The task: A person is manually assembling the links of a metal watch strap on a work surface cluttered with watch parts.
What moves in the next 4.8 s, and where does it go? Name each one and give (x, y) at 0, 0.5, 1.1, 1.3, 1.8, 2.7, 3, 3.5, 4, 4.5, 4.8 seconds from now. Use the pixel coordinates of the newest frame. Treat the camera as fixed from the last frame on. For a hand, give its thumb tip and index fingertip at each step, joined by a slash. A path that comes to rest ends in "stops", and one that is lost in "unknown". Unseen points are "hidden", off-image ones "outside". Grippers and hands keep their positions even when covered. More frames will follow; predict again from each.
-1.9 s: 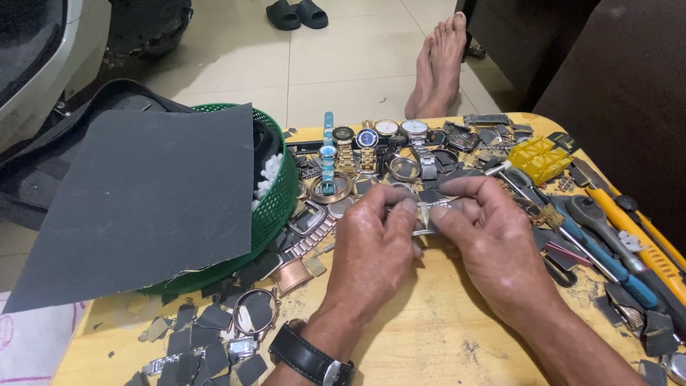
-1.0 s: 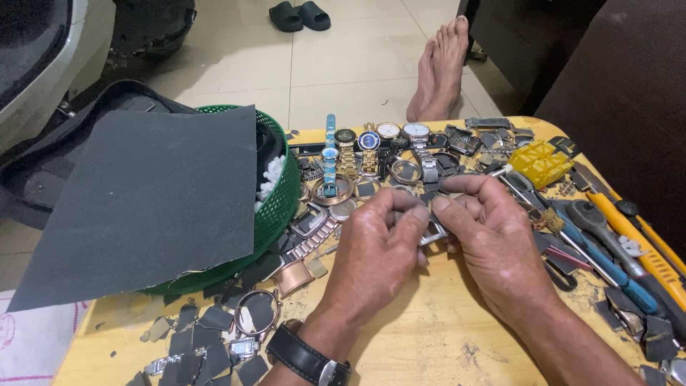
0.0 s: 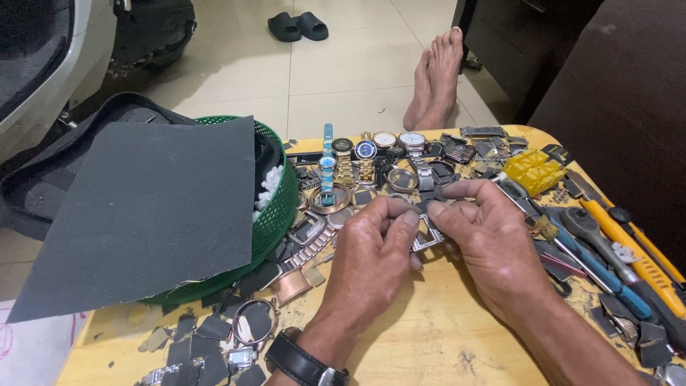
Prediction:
silver rectangular studded watch case: (426, 233) (423, 224) (437, 238) (432, 236) (440, 242) (427, 223) (425, 220) (426, 218) (429, 216) (436, 238) (436, 241)
small dark sandpaper piece: (427, 206) (431, 204) (437, 205) (431, 203) (433, 203) (437, 209) (436, 208) (436, 213) (430, 220) (428, 207) (427, 208)
left hand: (415, 222)/(421, 221) (411, 221)/(417, 210) (430, 235)/(432, 227) (426, 230)/(427, 225) (432, 239)/(436, 223) (418, 227)/(422, 219) (416, 226)/(420, 218) (412, 221)/(419, 217) (416, 226)/(423, 220) (421, 235)/(426, 221) (422, 237)/(426, 225)

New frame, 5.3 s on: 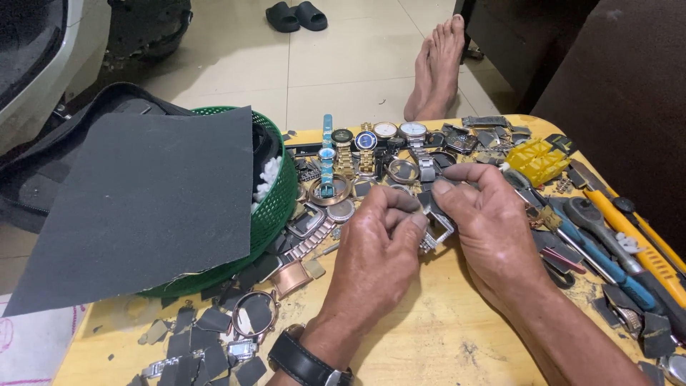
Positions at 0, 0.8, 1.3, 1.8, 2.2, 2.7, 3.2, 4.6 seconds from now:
silver rectangular studded watch case: (435, 229) (425, 212) (427, 215) (417, 219) (426, 214) (429, 216) (435, 226) (435, 224)
small dark sandpaper piece: (428, 200) (442, 187) (439, 195) (429, 199) (438, 193) (443, 186) (433, 191) (429, 195)
left hand: (421, 224)/(418, 208) (408, 214)/(404, 186) (411, 220)/(418, 196) (402, 224)/(407, 193) (411, 222)/(413, 175) (417, 223)/(423, 210) (424, 227)/(429, 217) (423, 226)/(426, 213)

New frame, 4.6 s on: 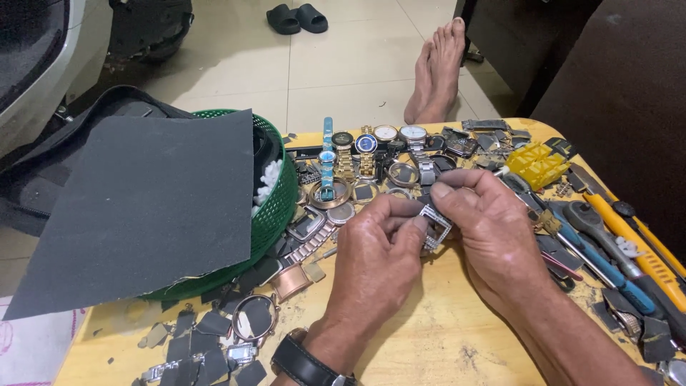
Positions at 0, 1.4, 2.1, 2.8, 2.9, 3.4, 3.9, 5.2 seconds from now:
silver rectangular studded watch case: (434, 227) (424, 211) (423, 215) (437, 228) (432, 228) (420, 214) (428, 225) (418, 211)
left hand: (423, 230)/(425, 216) (407, 220)/(395, 191) (412, 223)/(411, 205) (422, 232)/(415, 212) (418, 227)/(411, 208) (407, 220)/(400, 198) (415, 224)/(408, 206) (407, 218)/(399, 198)

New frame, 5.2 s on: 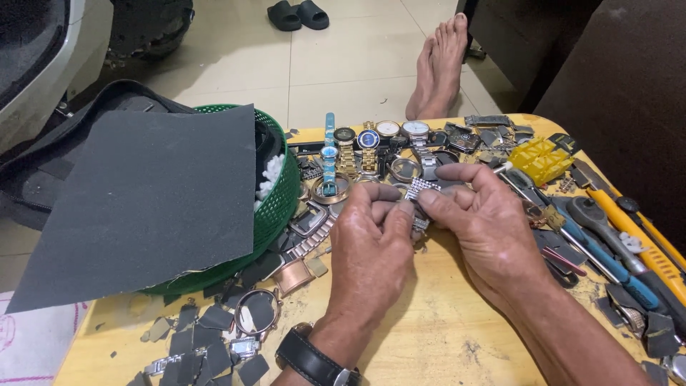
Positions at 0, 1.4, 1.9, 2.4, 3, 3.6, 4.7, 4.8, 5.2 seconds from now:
silver rectangular studded watch case: (419, 206) (423, 209) (425, 209) (422, 207) (425, 218) (425, 215) (418, 205) (422, 205) (429, 210)
left hand: (408, 213)/(400, 193) (414, 216)/(415, 198) (411, 216)/(415, 196) (410, 215)/(415, 195) (412, 217)/(402, 190) (410, 217)/(399, 190) (403, 210)/(389, 184) (408, 213)/(397, 184) (418, 217)/(417, 205)
right hand: (431, 199)/(438, 168) (435, 193)/(443, 168) (440, 182)/(447, 168) (434, 193)/(443, 170) (430, 194)/(438, 167) (427, 199)/(432, 171) (433, 194)/(444, 168) (434, 186)/(442, 168) (436, 184)/(448, 169)

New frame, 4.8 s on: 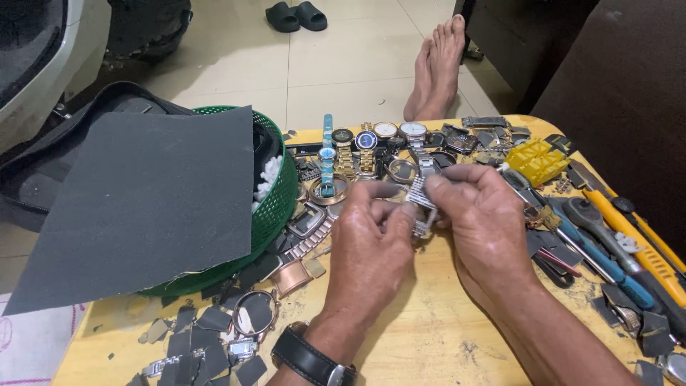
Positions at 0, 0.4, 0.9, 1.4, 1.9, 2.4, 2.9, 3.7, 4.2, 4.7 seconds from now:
silver rectangular studded watch case: (421, 207) (428, 212) (419, 208) (426, 210) (426, 220) (413, 210) (419, 211) (406, 222) (413, 217) (392, 198)
small dark sandpaper piece: hidden hidden hidden hidden hidden hidden hidden (414, 218) (421, 207) (427, 206)
left hand: (408, 215)/(396, 186) (418, 219)/(417, 207) (414, 216)/(410, 203) (415, 216)/(416, 204) (415, 217)/(417, 206) (403, 211)/(399, 200) (412, 216)/(412, 207) (398, 200)/(391, 189) (403, 212)/(399, 193) (391, 207)/(386, 177)
right hand: (433, 188)/(442, 170) (436, 186)/(447, 171) (432, 195)/(446, 169) (433, 186)/(442, 169) (429, 194)/(440, 170) (430, 201)/(432, 178) (432, 194)/(432, 175) (420, 214)/(413, 200) (430, 209)/(436, 179) (443, 216)/(444, 208)

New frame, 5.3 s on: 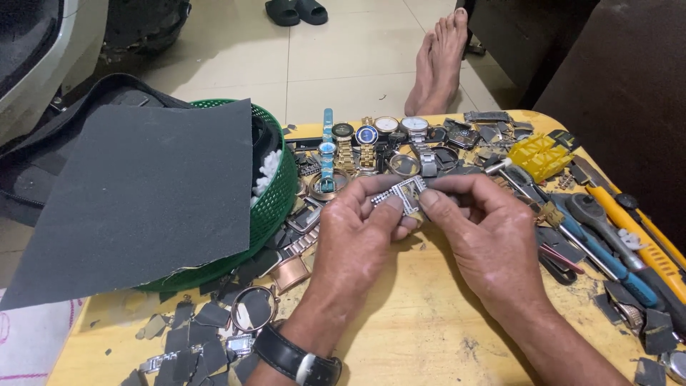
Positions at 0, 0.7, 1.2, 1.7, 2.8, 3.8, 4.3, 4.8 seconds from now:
silver rectangular studded watch case: (404, 196) (413, 204) (419, 204) (404, 196) (411, 198) (409, 203) (403, 212) (405, 221)
small dark sandpaper piece: (426, 198) (426, 201) (429, 198) (434, 208) (441, 223) hidden hidden hidden
teal-handled brush: (587, 239) (587, 239) (587, 239) (587, 239) (545, 175) (467, 217) (461, 219) (461, 221)
left hand: (401, 205)/(399, 178) (407, 209)/(410, 189) (407, 214)/(407, 190) (394, 205)/(391, 181) (408, 209)/(399, 181) (393, 209)/(393, 169) (405, 224)/(388, 185) (396, 219)/(375, 168)
right hand: (430, 206)/(433, 192) (442, 197)/(439, 171) (445, 190)/(445, 175) (447, 213)/(452, 201) (534, 159)/(537, 151) (442, 204)/(439, 195) (434, 212)/(429, 205) (438, 212)/(434, 212)

